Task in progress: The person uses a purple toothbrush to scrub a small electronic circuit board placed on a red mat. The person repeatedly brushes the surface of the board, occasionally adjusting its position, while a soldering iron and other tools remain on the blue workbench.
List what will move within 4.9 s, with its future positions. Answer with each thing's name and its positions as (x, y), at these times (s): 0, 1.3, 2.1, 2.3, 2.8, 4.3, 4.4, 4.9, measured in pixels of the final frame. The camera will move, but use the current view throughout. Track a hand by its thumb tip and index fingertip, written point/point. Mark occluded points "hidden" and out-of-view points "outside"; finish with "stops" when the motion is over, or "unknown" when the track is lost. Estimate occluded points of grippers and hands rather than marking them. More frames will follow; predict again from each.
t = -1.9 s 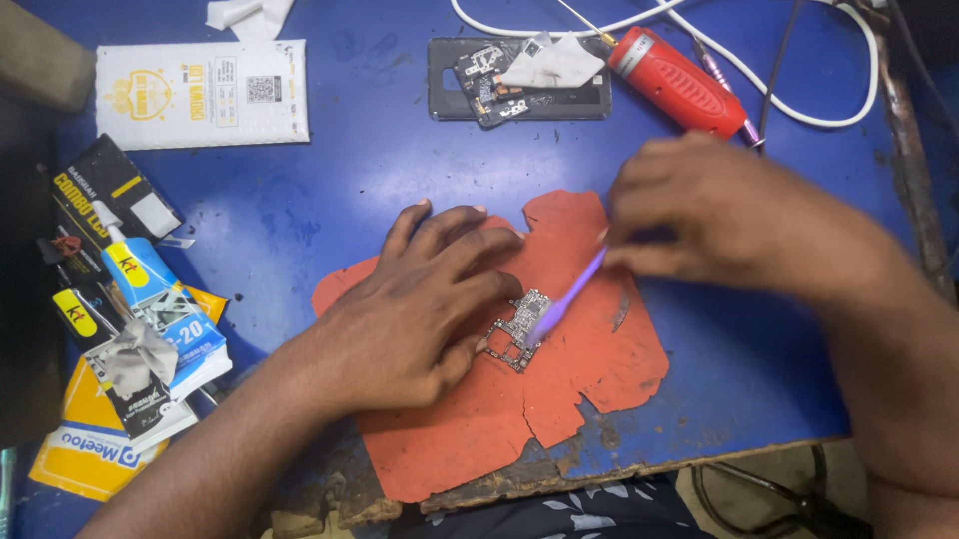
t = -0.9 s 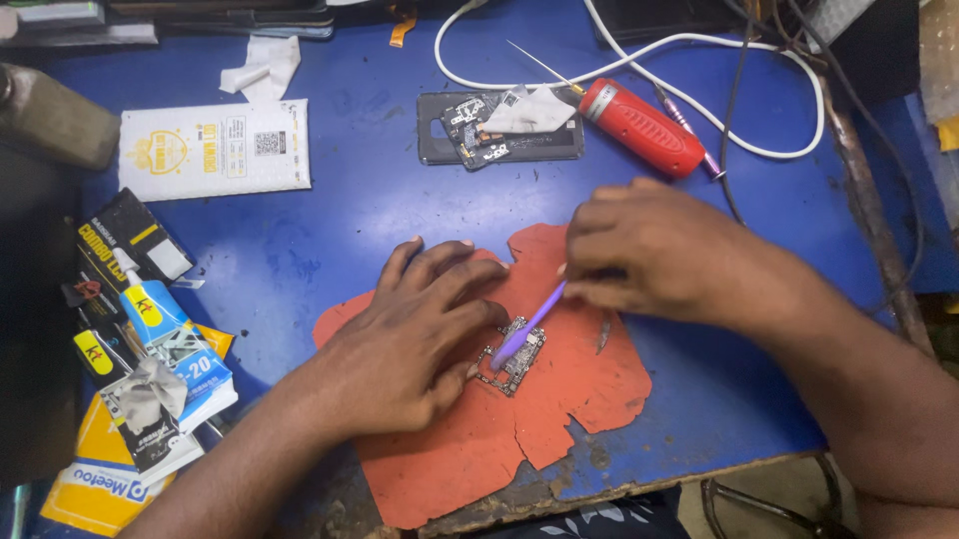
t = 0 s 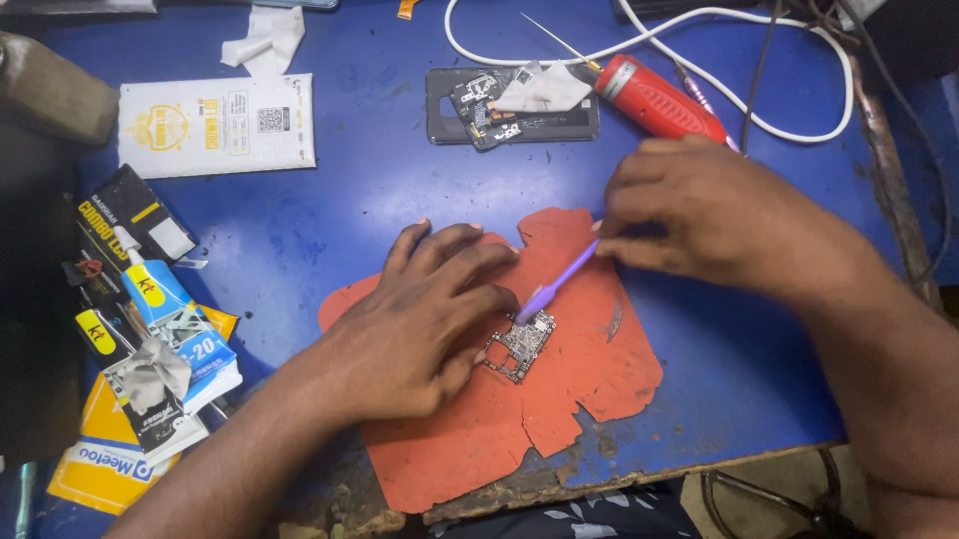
purple toothbrush: (559, 280) (542, 315) (547, 326) (568, 288) (554, 319) (562, 321) (578, 298) (554, 338)
right hand: (610, 267)/(616, 243) (601, 286)/(610, 265) (606, 290)/(610, 264) (607, 279)/(611, 253) (601, 294)/(605, 267) (612, 292)/(618, 266) (609, 289)/(614, 263) (607, 306)/(607, 282)

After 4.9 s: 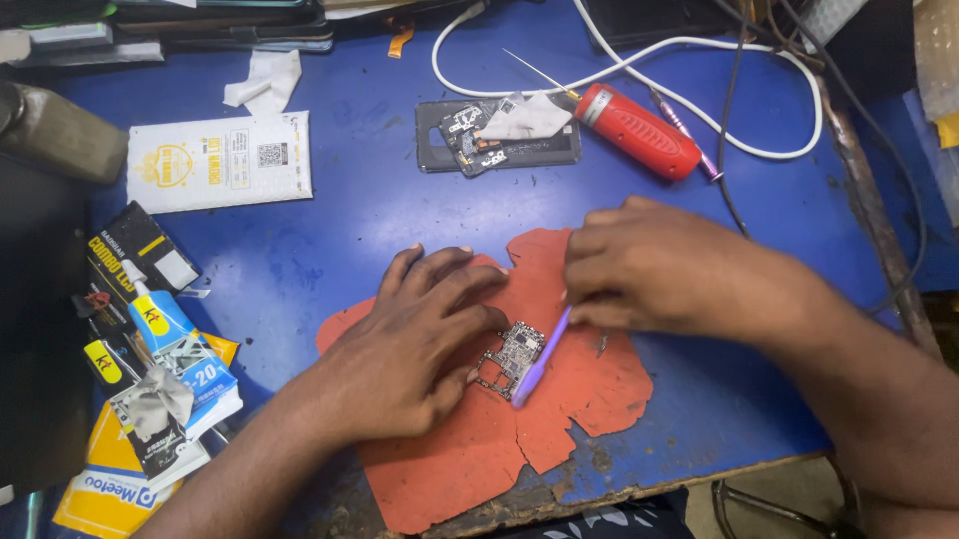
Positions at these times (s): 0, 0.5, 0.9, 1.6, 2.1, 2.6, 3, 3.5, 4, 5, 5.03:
purple toothbrush: (545, 353) (558, 329) (534, 356) (526, 338) (525, 329) (541, 304) (534, 315) (545, 298) (524, 331) (538, 324) (547, 310)
right hand: (595, 320)/(595, 297) (596, 308)/(597, 283) (592, 318)/(592, 294) (573, 308)/(579, 285) (572, 302)/(577, 279) (576, 296)/(582, 273) (580, 295)/(588, 273) (581, 287)/(588, 265) (582, 302)/(591, 282) (584, 303)/(584, 277) (583, 302)/(583, 277)

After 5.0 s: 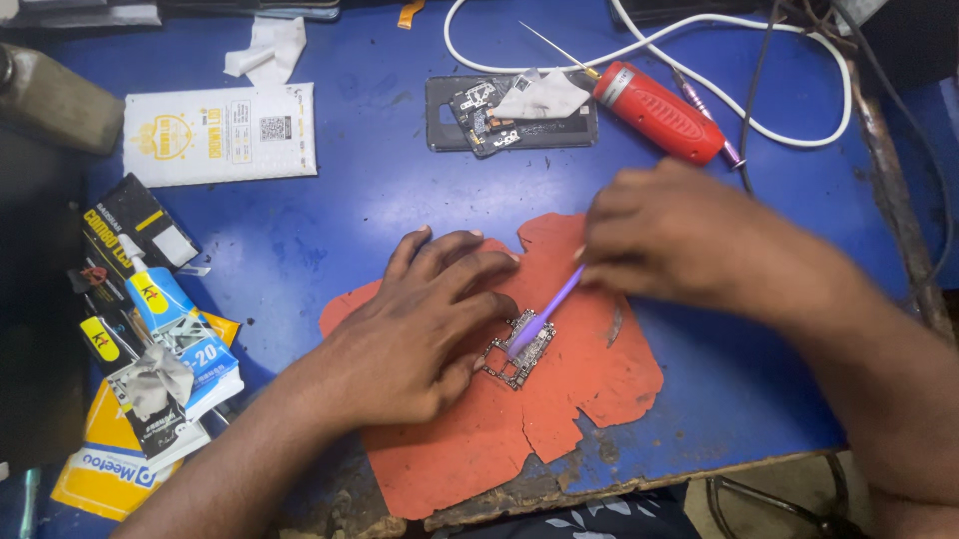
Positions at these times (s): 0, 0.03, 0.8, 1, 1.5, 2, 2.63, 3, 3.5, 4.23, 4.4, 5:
purple toothbrush: (547, 311) (556, 297) (542, 332) (569, 303) (540, 357) (567, 287) (552, 293) (539, 316) (559, 284) (539, 330) (568, 293) (572, 305)
right hand: (594, 291)/(595, 264) (593, 289)/(594, 263) (599, 299)/(600, 278) (598, 295)/(600, 271) (605, 319)/(607, 298) (601, 278)/(605, 251) (596, 280)/(598, 256) (601, 282)/(612, 258) (591, 280)/(593, 255) (600, 296)/(595, 273) (603, 285)/(601, 262) (610, 288)/(612, 264)

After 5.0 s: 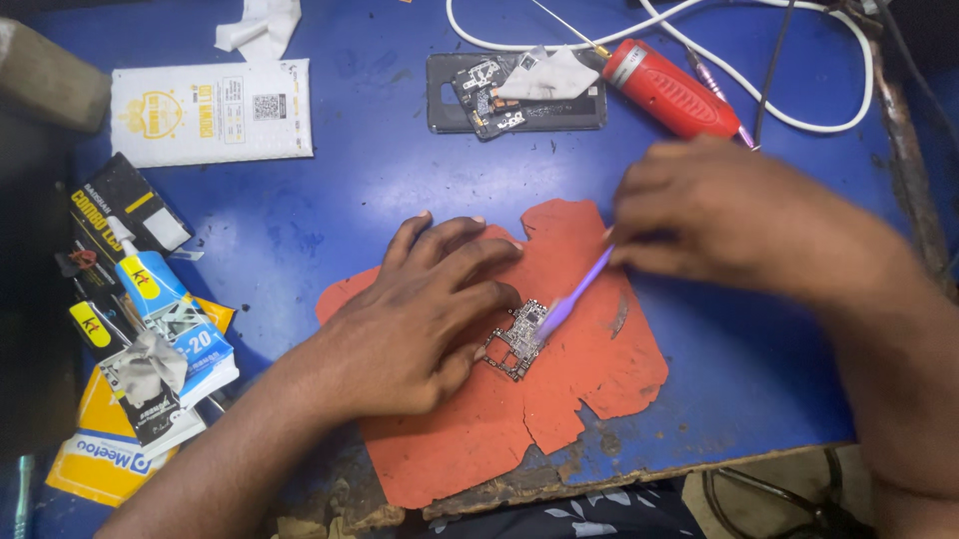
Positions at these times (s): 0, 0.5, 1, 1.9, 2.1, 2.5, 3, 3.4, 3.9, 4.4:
purple toothbrush: (575, 293) (546, 337) (580, 296) (545, 339) (569, 288) (534, 325) (560, 282) (540, 311) (559, 287) (537, 317)
right hand: (615, 276)/(618, 252) (618, 295)/(619, 274) (623, 286)/(621, 259) (607, 312)/(604, 284) (612, 285)/(608, 262) (608, 294)/(608, 270) (601, 275)/(602, 250) (599, 284)/(600, 260) (604, 274)/(607, 251) (603, 282)/(605, 260)

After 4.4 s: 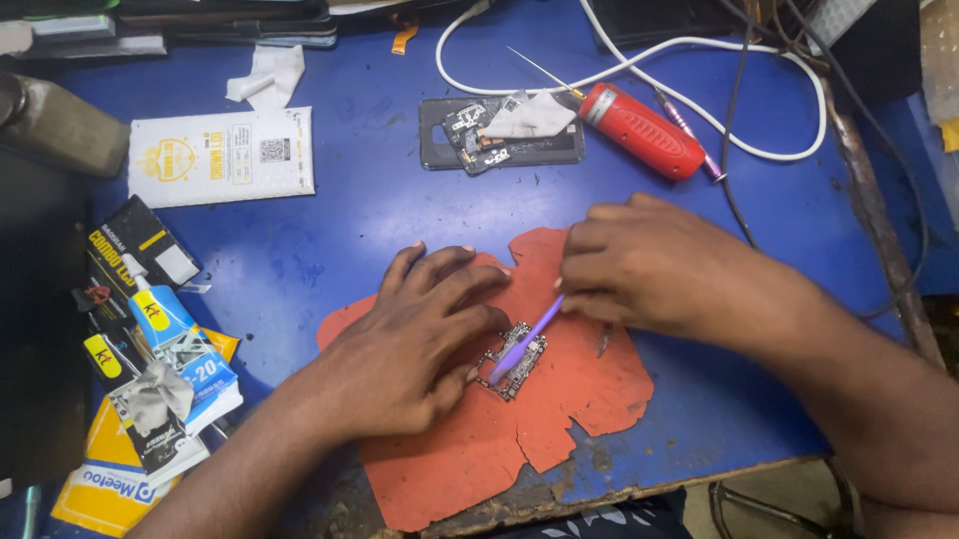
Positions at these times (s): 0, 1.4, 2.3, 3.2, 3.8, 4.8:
purple toothbrush: (529, 337) (550, 302) (550, 297) (551, 313) (552, 329) (555, 330)

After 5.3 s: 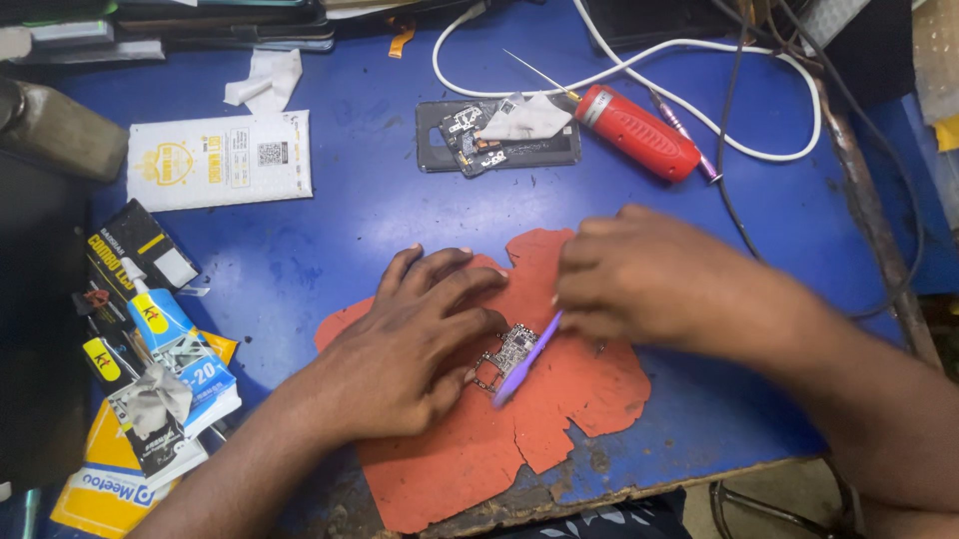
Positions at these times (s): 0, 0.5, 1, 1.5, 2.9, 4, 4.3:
purple toothbrush: (530, 356) (546, 341) (545, 337) (535, 347) (543, 307) (513, 357) (512, 356)
right hand: (585, 327)/(585, 304) (597, 319)/(596, 299) (588, 322)/(587, 298) (574, 323)/(576, 299) (579, 300)/(579, 277) (579, 319)/(583, 299) (582, 314)/(587, 294)

